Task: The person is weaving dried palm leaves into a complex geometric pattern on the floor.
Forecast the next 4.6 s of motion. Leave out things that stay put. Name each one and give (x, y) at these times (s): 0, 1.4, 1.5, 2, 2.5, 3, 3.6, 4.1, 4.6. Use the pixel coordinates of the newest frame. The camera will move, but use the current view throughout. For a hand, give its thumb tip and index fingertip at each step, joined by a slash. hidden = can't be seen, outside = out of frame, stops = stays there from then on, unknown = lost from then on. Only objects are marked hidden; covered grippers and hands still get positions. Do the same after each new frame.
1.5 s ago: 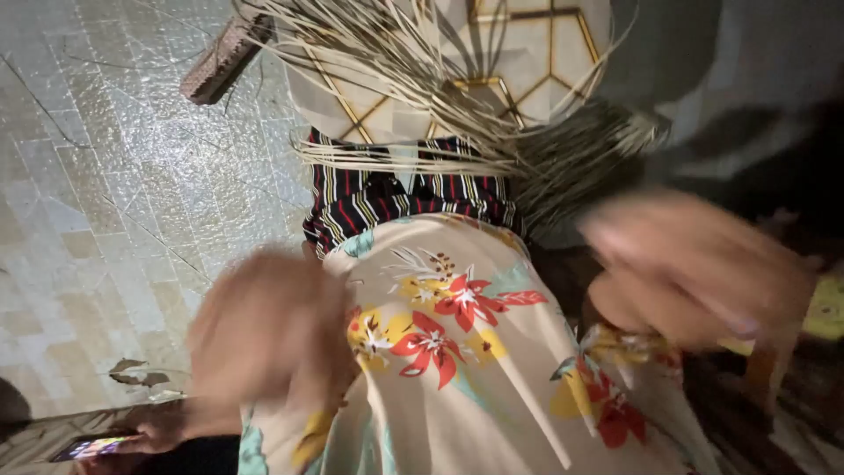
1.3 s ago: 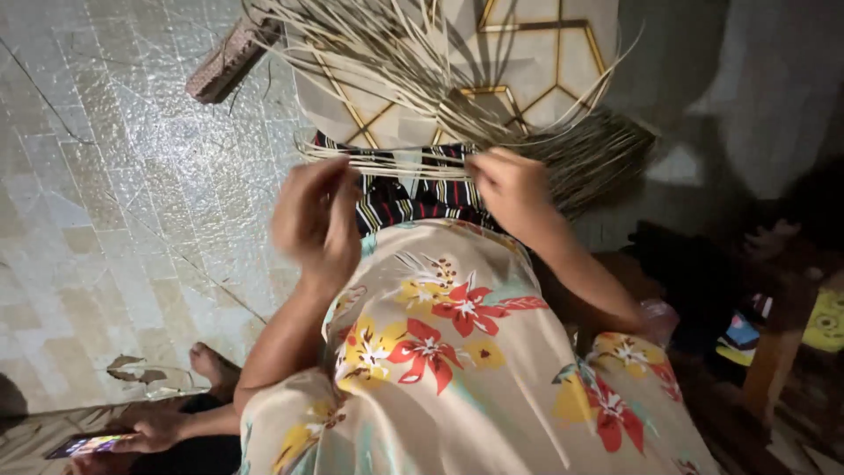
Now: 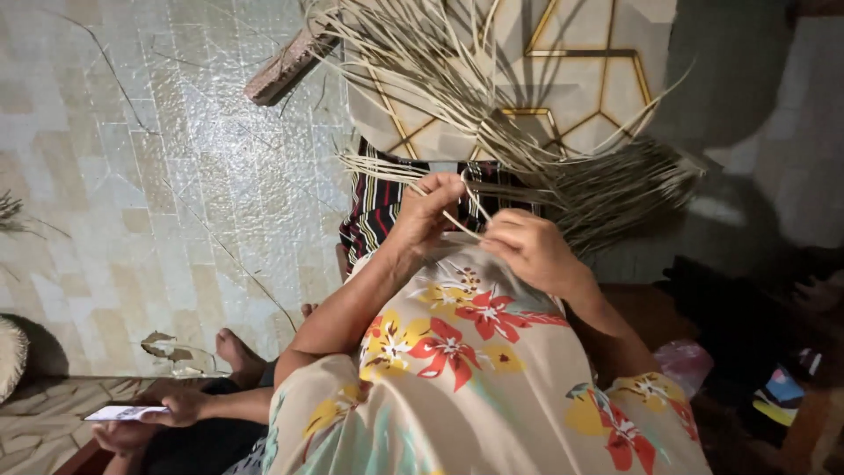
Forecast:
single dried palm leaf strip: (464, 222) (476, 216) (482, 209) (509, 166) (496, 168) (467, 157) (499, 199) (527, 138) (478, 127)
left hand: (463, 184)/(465, 186) (348, 70)/(364, 85) (344, 66)/(355, 79) (513, 181)/(511, 154) (487, 175)/(488, 171) (383, 112)/(379, 108) (496, 205)/(492, 212) (441, 176)/(439, 176) (476, 130)/(481, 129)
right hand: (480, 238)/(488, 247) (650, 373)/(625, 369) (657, 366)/(653, 348) (505, 173)/(513, 173) (505, 176)/(504, 176) (526, 193)/(521, 192) (501, 200)/(504, 198) (657, 102)/(654, 107) (493, 160)/(489, 155)

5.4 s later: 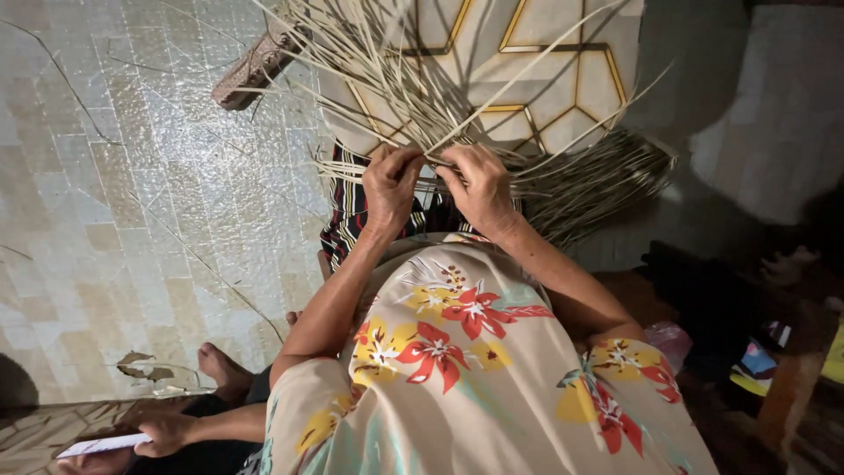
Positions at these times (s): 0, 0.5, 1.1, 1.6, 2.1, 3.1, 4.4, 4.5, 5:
left hand: (423, 158)/(421, 151) (423, 157)/(424, 153) (425, 153)/(424, 151) (426, 152)/(428, 150) (427, 148)/(428, 150) (435, 145)/(433, 144) (434, 138)/(423, 152) stops
right hand: (436, 168)/(440, 160) (440, 170)/(436, 169) (430, 151)/(426, 135) (428, 143)/(429, 138) (434, 158)/(434, 155) (450, 165)/(448, 167) (432, 156)/(439, 145) (435, 159)/(439, 146) (450, 145)/(461, 154)

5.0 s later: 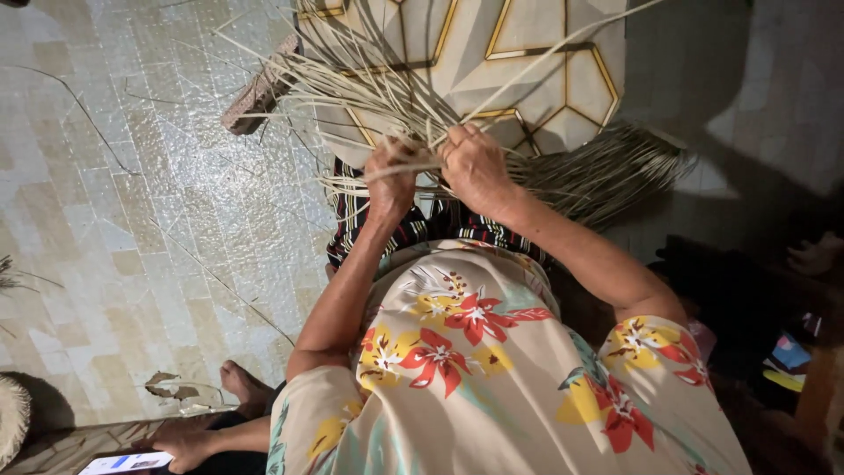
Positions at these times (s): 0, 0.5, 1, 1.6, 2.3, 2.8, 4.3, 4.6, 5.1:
right hand: (442, 155)/(453, 163) (443, 169)/(440, 173) (425, 144)/(412, 133) (424, 159)/(441, 141) (446, 167)/(452, 158) (441, 162)/(448, 171) (433, 139)/(449, 136) (438, 119)/(452, 117) (442, 152)/(456, 136)

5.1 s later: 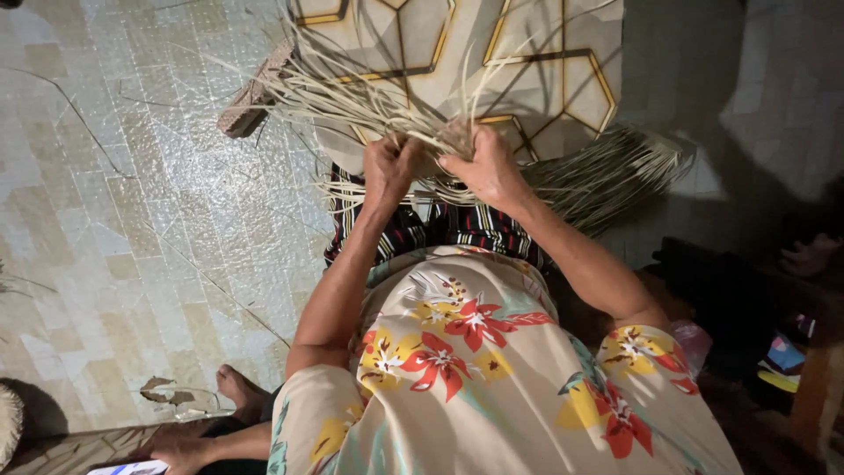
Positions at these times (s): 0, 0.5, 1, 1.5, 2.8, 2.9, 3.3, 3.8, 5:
left hand: (425, 144)/(421, 160) (425, 156)/(424, 159) (426, 149)/(417, 160) (438, 155)/(426, 162) (426, 146)/(420, 158) (424, 149)/(413, 158) (348, 69)/(348, 74) (379, 150)/(374, 159) (407, 152)/(406, 159)
right hand: (440, 159)/(453, 142) (436, 169)/(447, 164) (438, 169)/(444, 175) (423, 154)/(427, 165) (481, 199)/(492, 184) (438, 210)/(434, 180) (444, 177)/(444, 177) (442, 176)/(443, 177) (411, 172)/(404, 172)

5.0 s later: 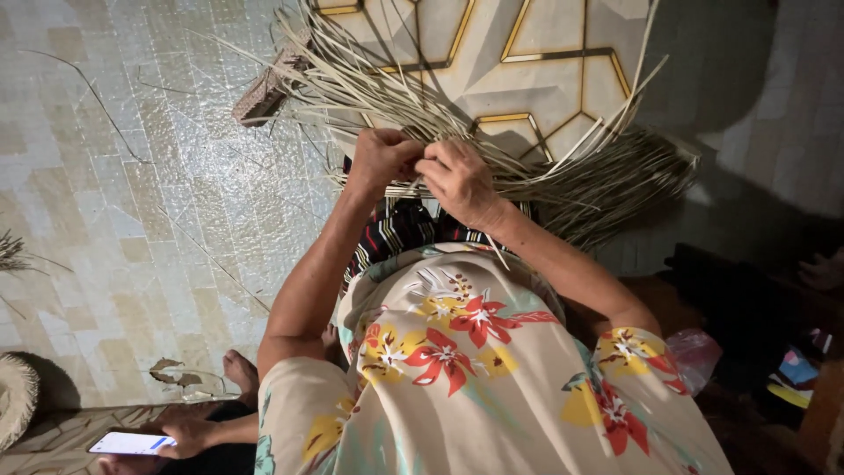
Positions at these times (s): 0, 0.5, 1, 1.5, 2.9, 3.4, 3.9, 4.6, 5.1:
partly woven palm leaf piece: (429, 135) (434, 136) (443, 138) (446, 126) (451, 125) (447, 132) stops
left hand: (421, 145)/(420, 153) (430, 157)/(427, 156) (425, 149)/(423, 154) (422, 150)/(421, 156) (437, 136)/(430, 146) (431, 159)/(424, 184) (422, 153)/(418, 141) (432, 133)/(430, 145) (438, 131)/(427, 139)
right hand: (425, 166)/(417, 165) (448, 161)/(445, 161) (641, 150)/(682, 125) (471, 168)/(485, 112) (462, 166)/(489, 121) (461, 169)/(482, 126) stops

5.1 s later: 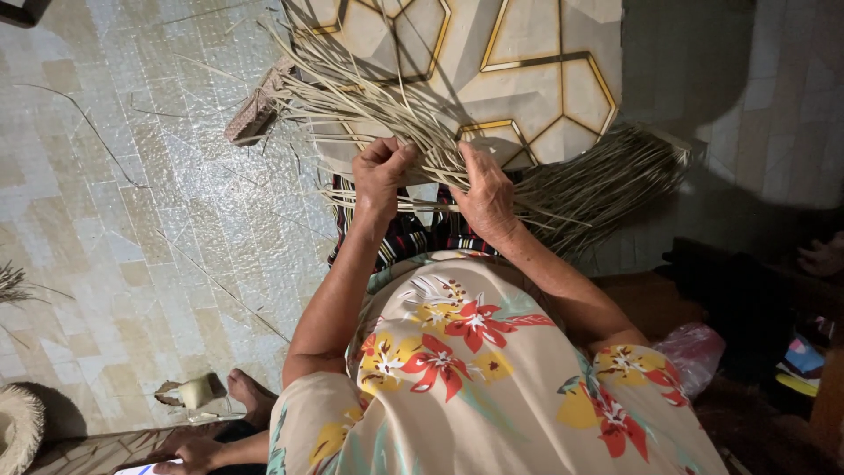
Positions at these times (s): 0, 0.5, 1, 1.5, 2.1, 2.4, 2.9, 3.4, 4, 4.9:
partly woven palm leaf piece: (430, 142) (431, 141) (430, 142) (434, 132) (439, 130) (438, 129) (440, 128) (432, 127) (432, 128) (425, 138)
left hand: (421, 144)/(411, 152) (422, 142)/(412, 147) (409, 140)/(407, 148) (403, 163)/(402, 169) (446, 149)/(433, 155) (439, 145)/(431, 155) (418, 124)/(415, 131) (270, 61)/(278, 68) (298, 143)/(284, 141) (330, 185)/(324, 182)
right hand: (450, 184)/(460, 139) (448, 184)/(459, 141) (448, 181)/(461, 137) (450, 174)/(469, 132) (452, 172)/(467, 131) (453, 170)/(465, 131) (449, 171)/(469, 129) (454, 172)/(470, 135) (449, 173)/(469, 134) (449, 190)/(449, 174)

